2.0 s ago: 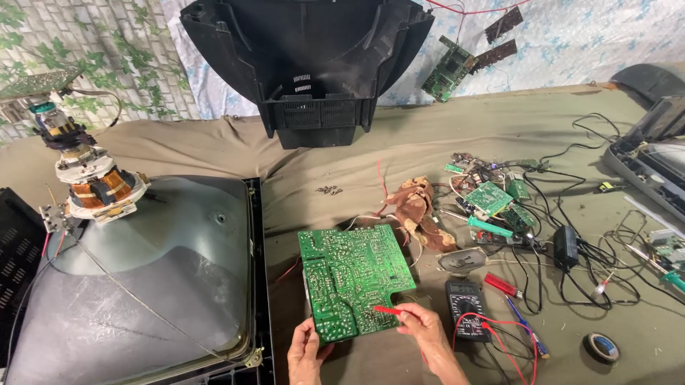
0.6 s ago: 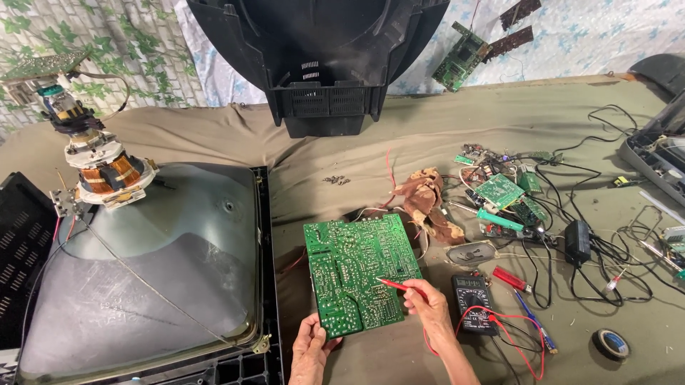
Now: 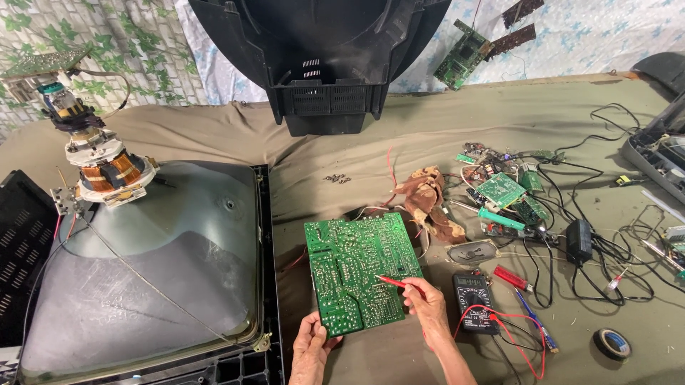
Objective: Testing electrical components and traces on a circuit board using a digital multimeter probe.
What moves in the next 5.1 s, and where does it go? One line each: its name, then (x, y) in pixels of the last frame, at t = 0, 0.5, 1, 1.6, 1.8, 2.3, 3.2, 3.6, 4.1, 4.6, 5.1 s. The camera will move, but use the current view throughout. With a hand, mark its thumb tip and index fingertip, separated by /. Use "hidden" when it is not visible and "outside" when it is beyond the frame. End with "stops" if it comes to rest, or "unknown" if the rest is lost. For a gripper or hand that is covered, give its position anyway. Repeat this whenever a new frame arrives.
red multimeter probe: (396, 282) (395, 280) (397, 281) (393, 281) (392, 282) (391, 282) (387, 284) (398, 281) (420, 280) (417, 277) (414, 279)
right hand: (407, 289)/(401, 284) (407, 285)/(401, 282) (409, 287)/(402, 283) (405, 290)/(398, 283) (403, 288)/(397, 283) (403, 288)/(396, 283) (398, 289)/(392, 284) (410, 288)/(410, 284) (435, 285)/(432, 280) (431, 283)/(426, 277) (430, 284)/(425, 279)

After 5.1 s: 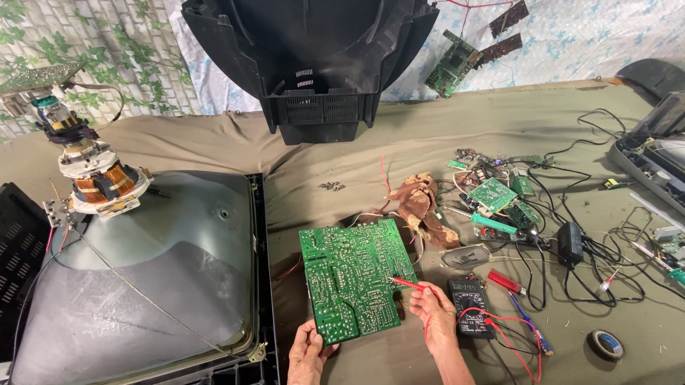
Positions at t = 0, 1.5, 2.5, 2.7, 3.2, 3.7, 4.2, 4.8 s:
red multimeter probe: (409, 284) (413, 291) (410, 294) (410, 294) (410, 297) stops

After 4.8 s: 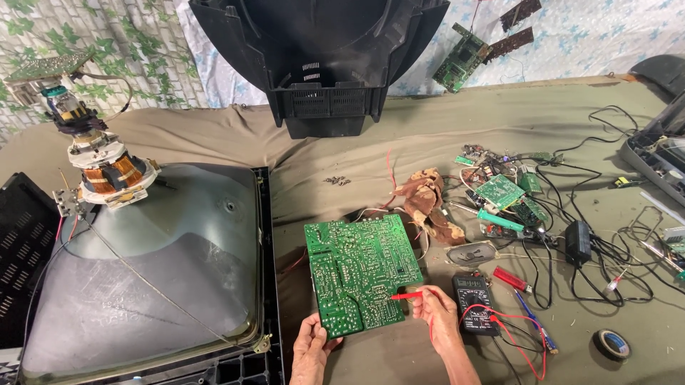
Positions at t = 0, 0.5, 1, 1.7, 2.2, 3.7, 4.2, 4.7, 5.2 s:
red multimeter probe: (410, 295) (414, 291) (416, 285) (416, 282) (417, 280) (424, 271) (426, 262) (424, 262) (423, 256)
left hand: (322, 327)/(325, 315) (321, 325)/(326, 316) (321, 326)/(325, 316) (322, 327)/(324, 315) (322, 326)/(324, 316) (316, 314)/(312, 294) (311, 321)/(308, 302) stops
right hand: (424, 293)/(418, 292) (428, 290)/(422, 288) (432, 289)/(426, 284) (433, 288)/(426, 282) (435, 287)/(428, 281) (440, 278)/(433, 272) (442, 268)/(436, 264) (442, 267)/(433, 264) (440, 263)/(431, 258)

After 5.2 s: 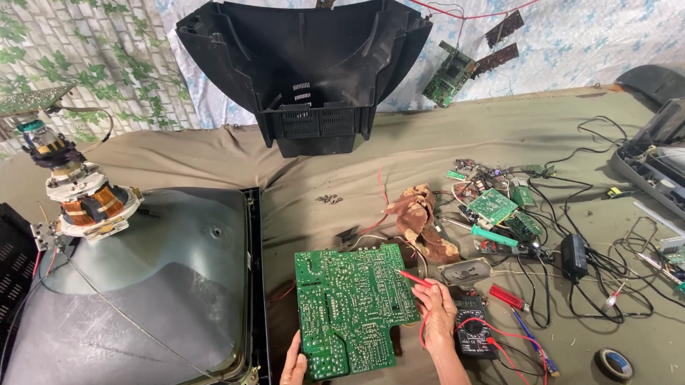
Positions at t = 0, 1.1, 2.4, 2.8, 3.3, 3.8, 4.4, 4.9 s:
red multimeter probe: (416, 279) (414, 276) (406, 278) (406, 278) (404, 274) (409, 284) (405, 288) (401, 289)
right hand: (434, 287)/(425, 282) (431, 283)/(423, 279) (422, 282)/(414, 279) (421, 282)/(414, 279) (422, 278)/(414, 275) (425, 288)/(417, 284) (424, 293)/(415, 290) (420, 293)/(411, 290)

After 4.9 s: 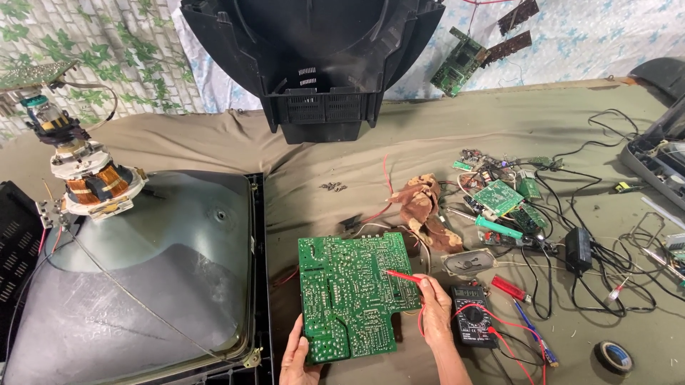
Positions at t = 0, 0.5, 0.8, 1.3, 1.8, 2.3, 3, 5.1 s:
red multimeter probe: (405, 276) (403, 277) (402, 277) (395, 274) (389, 274) (388, 272) (390, 271) (387, 255)
right hand: (423, 281)/(414, 278) (422, 281)/(414, 281) (422, 280)/(414, 282) (410, 277)/(408, 273) (406, 275)/(404, 270) (404, 272)/(403, 269) (406, 271)/(404, 266) (406, 254)/(405, 250)

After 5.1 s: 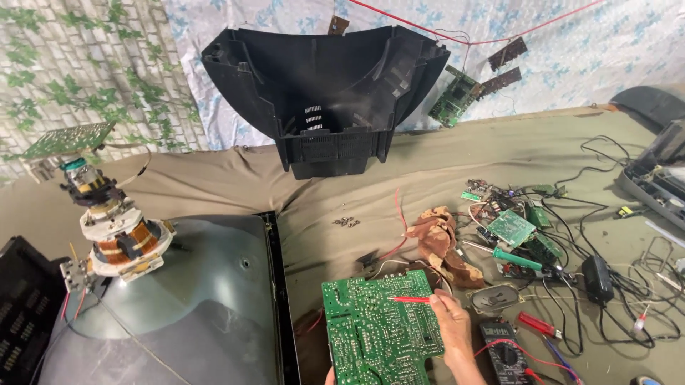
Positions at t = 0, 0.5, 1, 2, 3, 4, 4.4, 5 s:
red multimeter probe: (413, 299) (394, 300) (393, 303) (390, 306) (390, 312) (383, 313) (384, 315) (379, 317)
right hand: (433, 300)/(431, 295) (410, 300)/(410, 297) (410, 306)/(409, 303) (405, 312)/(404, 310) (406, 318)/(405, 315) (400, 320)/(399, 318) (400, 322)/(400, 320) (395, 324)/(395, 320)

